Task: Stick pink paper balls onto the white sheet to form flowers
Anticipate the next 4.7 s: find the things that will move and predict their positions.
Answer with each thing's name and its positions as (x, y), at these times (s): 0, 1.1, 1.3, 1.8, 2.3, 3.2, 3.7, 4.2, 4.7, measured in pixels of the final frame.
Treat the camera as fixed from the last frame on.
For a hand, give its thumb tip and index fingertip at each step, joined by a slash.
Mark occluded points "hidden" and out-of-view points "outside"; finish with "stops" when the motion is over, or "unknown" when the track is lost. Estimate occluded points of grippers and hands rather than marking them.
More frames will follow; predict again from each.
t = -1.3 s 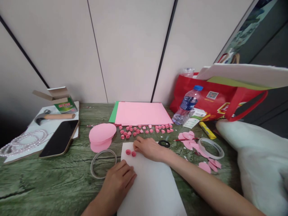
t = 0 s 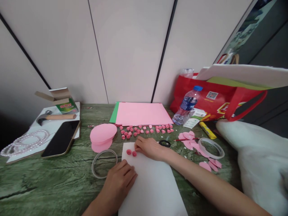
right hand: (135, 150)/(136, 149) (135, 148)/(138, 148) (137, 149)/(137, 149) (137, 150)/(138, 150) (139, 147)/(139, 148) (138, 150)/(138, 151) (140, 144)/(139, 147) outside (185, 168)/(182, 167)

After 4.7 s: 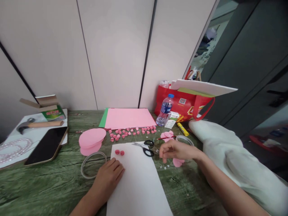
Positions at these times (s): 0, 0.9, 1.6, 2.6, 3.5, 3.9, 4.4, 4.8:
pink paper ball: hidden (148, 132) (121, 150) stops
left hand: (123, 167)/(124, 172) (122, 168)/(123, 173) (123, 170)/(124, 174) (120, 166)/(123, 166) (118, 165)/(123, 155) stops
right hand: (163, 159)/(161, 159) (149, 134)/(150, 135) (123, 150)/(123, 153) (121, 150)/(120, 153) (120, 150)/(119, 154) (119, 152)/(120, 151) (118, 154)/(120, 150) (118, 151)/(119, 149)

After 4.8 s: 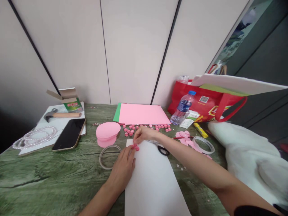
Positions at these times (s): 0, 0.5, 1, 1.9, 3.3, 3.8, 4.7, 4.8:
pink paper ball: hidden hidden (157, 128) (140, 145) hidden hidden (140, 145) (140, 145)
left hand: (132, 158)/(138, 149) (132, 158)/(138, 147) (132, 158)/(136, 148) (132, 157)/(137, 148) (138, 159)/(141, 146) (139, 158)/(143, 147) (121, 148)/(120, 145) (116, 159)/(118, 150)
right hand: (134, 144)/(134, 143) (154, 125)/(155, 126) (157, 131)/(158, 131) (142, 145)/(140, 146) (145, 148)/(138, 145) (144, 151)/(137, 147) (157, 143)/(149, 139) (163, 144)/(155, 141)

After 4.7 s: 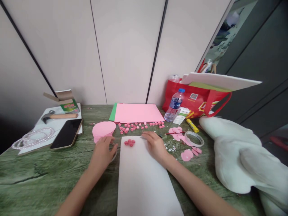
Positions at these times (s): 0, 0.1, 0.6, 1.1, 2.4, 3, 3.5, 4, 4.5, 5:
thin white tape roll: (108, 152) (108, 153) (109, 143) (127, 138) (137, 148) (137, 148) (140, 163) (140, 153) (141, 156) (140, 151)
black-handled scissors: (156, 139) (152, 141) (153, 142) (154, 140) (167, 161) (154, 176) (157, 173) (156, 174) (163, 162) (159, 176)
left hand: (115, 145)/(115, 142) (111, 155)/(113, 147) (111, 150)/(107, 153) (127, 146)/(115, 128) (137, 160)/(134, 141) (135, 159)/(134, 156) (139, 166)/(141, 165) (139, 167)/(140, 170) (139, 167)/(139, 144) (138, 162)/(141, 145)
right hand: (149, 139)/(142, 136) (156, 139)/(148, 138) (160, 144)/(154, 138) (151, 146)/(149, 135) (179, 170)/(154, 164) (164, 185)/(145, 191) (164, 179)/(148, 185) (154, 180)/(151, 184) (170, 166)/(153, 164) (169, 189)/(150, 184)

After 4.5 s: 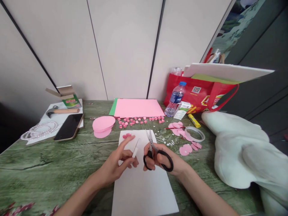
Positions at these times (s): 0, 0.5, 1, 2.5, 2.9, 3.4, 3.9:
thin white tape roll: (136, 149) (135, 144) (134, 143) (141, 152) (143, 153) (138, 150) (134, 140)
black-handled scissors: (153, 154) (149, 166) (149, 170) (151, 170) (159, 156) (157, 152) (151, 172)
left hand: (133, 158)/(134, 138) (131, 154)/(136, 138) (129, 153)/(135, 156) (135, 167)/(146, 175) (135, 169)/(150, 167) (126, 150)/(125, 130) (129, 147)/(117, 127)
right hand: (160, 158)/(146, 156) (158, 179)/(142, 175) (159, 185)/(144, 182) (154, 186)/(148, 182) (172, 170)/(152, 165) (165, 161)/(147, 152) (167, 201)/(146, 184)

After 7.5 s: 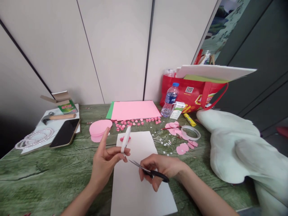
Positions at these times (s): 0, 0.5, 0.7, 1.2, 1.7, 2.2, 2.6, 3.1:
thin white tape roll: (126, 140) (130, 143) (134, 146) (137, 149) (134, 145) (99, 138) (100, 148) (98, 148)
black-handled scissors: (148, 171) (146, 171) (146, 171) (144, 171) (146, 168) (159, 142) (160, 140) (162, 142)
left hand: (124, 151)/(106, 129) (130, 158)/(107, 131) (134, 165)/(111, 135) (135, 166)/(114, 136) (140, 177)/(115, 137) (116, 141)/(92, 128) (117, 143)/(100, 128) (137, 168)/(113, 133)
right hand: (157, 201)/(143, 182) (154, 200)/(142, 181) (154, 201)/(141, 181) (149, 198)/(141, 183) (152, 199)/(141, 177) (168, 149)/(160, 142) (165, 140)/(161, 142) (132, 172)/(128, 171)

